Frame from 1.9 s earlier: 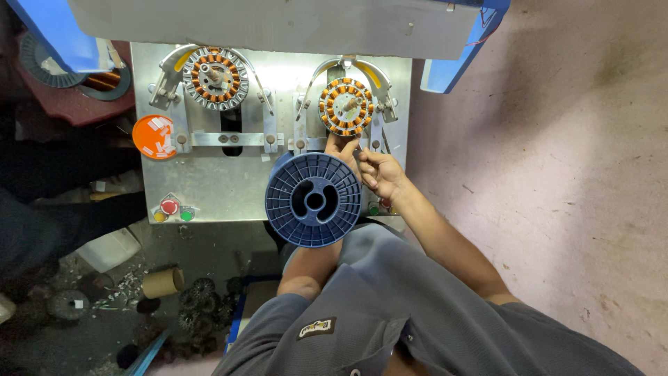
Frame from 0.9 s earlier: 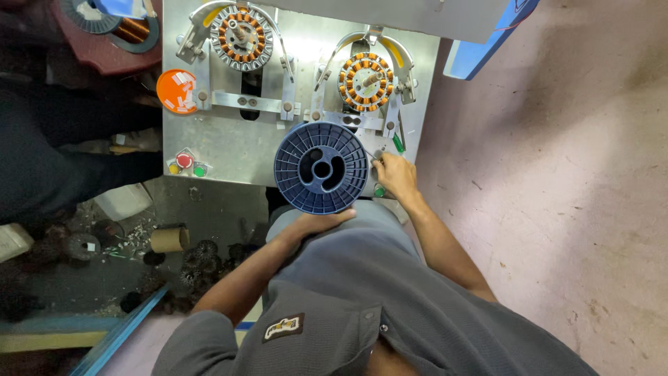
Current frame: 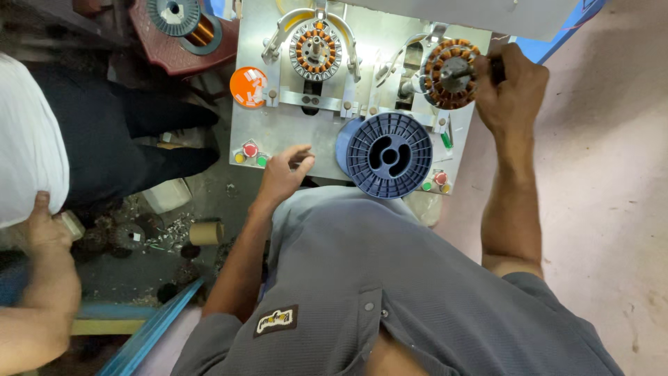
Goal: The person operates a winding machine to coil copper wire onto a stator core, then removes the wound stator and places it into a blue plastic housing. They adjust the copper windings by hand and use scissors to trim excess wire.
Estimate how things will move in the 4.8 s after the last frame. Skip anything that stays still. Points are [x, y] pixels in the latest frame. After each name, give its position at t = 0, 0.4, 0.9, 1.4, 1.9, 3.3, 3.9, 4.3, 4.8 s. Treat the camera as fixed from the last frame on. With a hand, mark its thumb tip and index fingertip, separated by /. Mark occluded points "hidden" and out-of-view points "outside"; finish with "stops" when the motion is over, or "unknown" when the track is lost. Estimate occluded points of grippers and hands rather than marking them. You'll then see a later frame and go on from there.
copper-wound stator with metal shaft: [452, 74] [419, 165] [410, 167] [409, 164] [410, 164] [404, 155] [380, 139] [375, 137] [372, 136]
left hand: [311, 160]/[308, 145] [320, 118]/[310, 85] [337, 111]/[317, 54] [338, 100]/[321, 53] [339, 92]/[323, 62] [345, 108]/[340, 86] [376, 157]/[386, 140] [370, 154]/[381, 122] [388, 157]/[389, 120]
right hand: [478, 60]/[484, 66] [445, 155]/[453, 159] [427, 177]/[434, 180] [426, 174]/[434, 178] [425, 174]/[434, 178] [425, 173]/[431, 172] [383, 163]/[395, 157] [417, 150]/[422, 151] [445, 192]/[444, 184]

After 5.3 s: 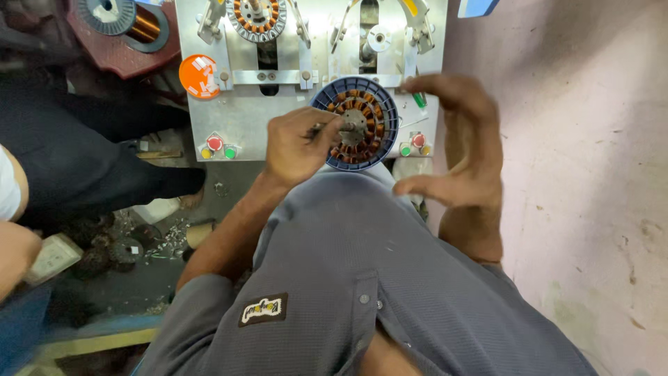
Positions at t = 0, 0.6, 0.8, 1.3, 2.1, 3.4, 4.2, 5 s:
copper-wound stator with metal shaft: [353, 126] [376, 127] [383, 121] [369, 120] [381, 125] [403, 114] [372, 115] [380, 121]
left hand: [338, 123]/[336, 123] [312, 116]/[319, 115] [268, 102]/[271, 104] [312, 106]/[283, 72] [341, 118]/[339, 113] [381, 97]/[386, 95] [344, 96]/[346, 98] [336, 107]/[337, 109]
right hand: [392, 197]/[428, 81] [355, 169]/[391, 89] [362, 161]/[394, 90] [356, 157]/[379, 93] [364, 173]/[415, 92] [402, 144]/[404, 139] [387, 118]/[390, 115] [418, 118]/[424, 115]

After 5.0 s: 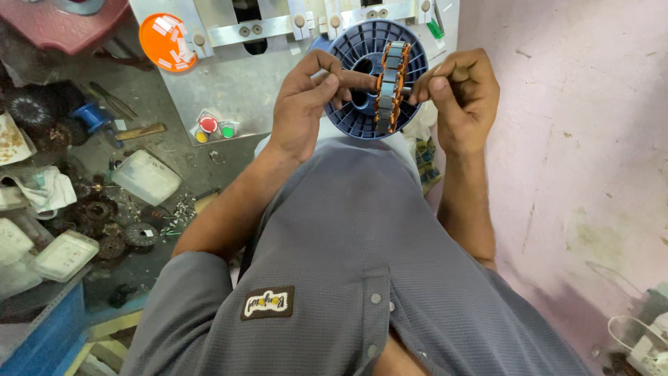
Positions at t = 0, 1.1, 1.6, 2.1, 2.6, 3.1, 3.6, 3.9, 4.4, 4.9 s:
copper-wound stator with metal shaft: [391, 87] [379, 72] [376, 64] [386, 69] [377, 84] [370, 86] [366, 84] [364, 81] [371, 86] [383, 87]
left hand: [336, 76]/[337, 77] [369, 79]/[372, 69] [366, 67]/[365, 61] [372, 70]/[372, 63] [372, 78]/[369, 78] [376, 85]/[372, 81] [373, 82]/[372, 74] [373, 82]/[372, 76] [379, 80]/[375, 74] [379, 79]/[380, 73]
right hand: [437, 77]/[445, 72] [443, 57]/[458, 51] [439, 36]/[454, 32] [394, 84]/[389, 63] [395, 75]/[396, 72] [392, 78]/[397, 68] [392, 77]/[398, 71] [392, 76]/[399, 72] [397, 79]/[401, 73] [402, 86]/[405, 80]

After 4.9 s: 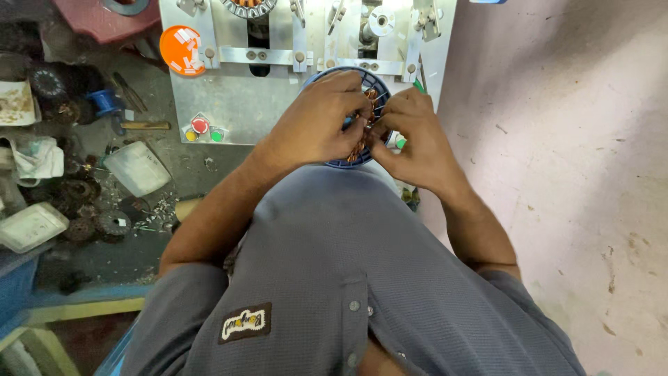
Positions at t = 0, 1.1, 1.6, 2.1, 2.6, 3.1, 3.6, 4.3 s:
copper-wound stator with metal shaft: [361, 123] [357, 147] [378, 150] [384, 143] [387, 138] [398, 129] [400, 126] [392, 128]
left hand: [359, 116]/[360, 111] [369, 121]/[374, 110] [382, 128]/[392, 115] [362, 98]/[356, 104] [365, 139]/[368, 126] [308, 152]/[310, 147] [359, 151]/[361, 150] [356, 127]/[361, 127]
right hand: [378, 125]/[381, 120] [397, 142]/[402, 137] [402, 117]/[409, 111] [397, 128]/[408, 120] [373, 175]/[406, 137] [380, 153]/[420, 128] [354, 176]/[350, 173] [418, 140]/[421, 139]

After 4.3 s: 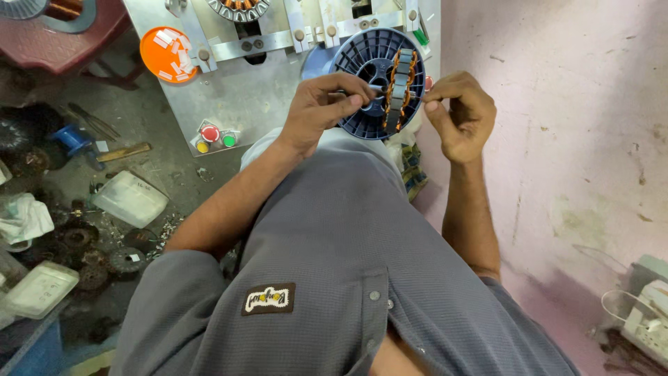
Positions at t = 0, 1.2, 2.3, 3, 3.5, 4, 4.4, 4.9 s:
copper-wound stator with metal shaft: [400, 92] hidden hidden [373, 95] [359, 108] [357, 98] [360, 93] [364, 99]
left hand: [360, 99]/[364, 97] [449, 97]/[439, 89] [467, 91]/[458, 77] [384, 108]/[378, 99] [368, 67]/[363, 68] [365, 114]/[367, 86] [362, 110]/[359, 105] [363, 114]/[360, 106]
right hand: [429, 101]/[432, 99] [465, 104]/[466, 96] [482, 99]/[481, 94] [453, 88]/[468, 82] [439, 87]/[448, 79] [435, 81]/[446, 71] [433, 75]/[445, 66] [393, 128]/[379, 115]

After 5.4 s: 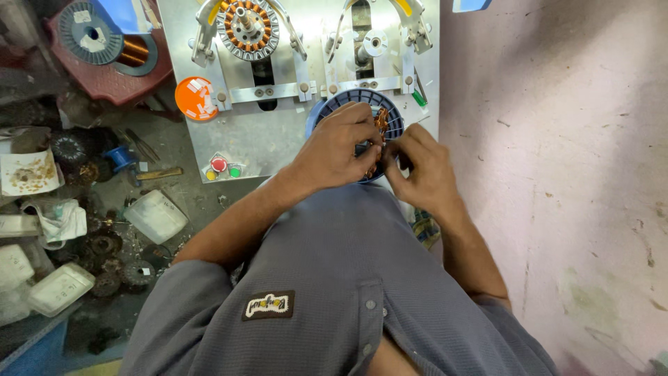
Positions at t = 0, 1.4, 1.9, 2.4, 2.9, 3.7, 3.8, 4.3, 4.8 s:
copper-wound stator with metal shaft: [374, 138] [371, 140] [372, 144] [372, 142] [376, 143] [374, 154] [373, 156] [377, 149] [378, 139]
left hand: [376, 149]/[374, 145] [375, 153]/[378, 145] [376, 155]/[379, 147] [377, 155]/[379, 148] [377, 155]/[380, 147] [384, 149]/[383, 146] [384, 143]/[382, 142] [393, 115]/[397, 113] [361, 108]/[356, 107]
right hand: [393, 153]/[393, 148] [391, 153]/[393, 150] [393, 156]/[395, 153] [394, 149]/[397, 147] [390, 160]/[393, 155] [410, 152]/[414, 148] [410, 152]/[414, 148] [398, 137]/[402, 134] [388, 134]/[399, 129]

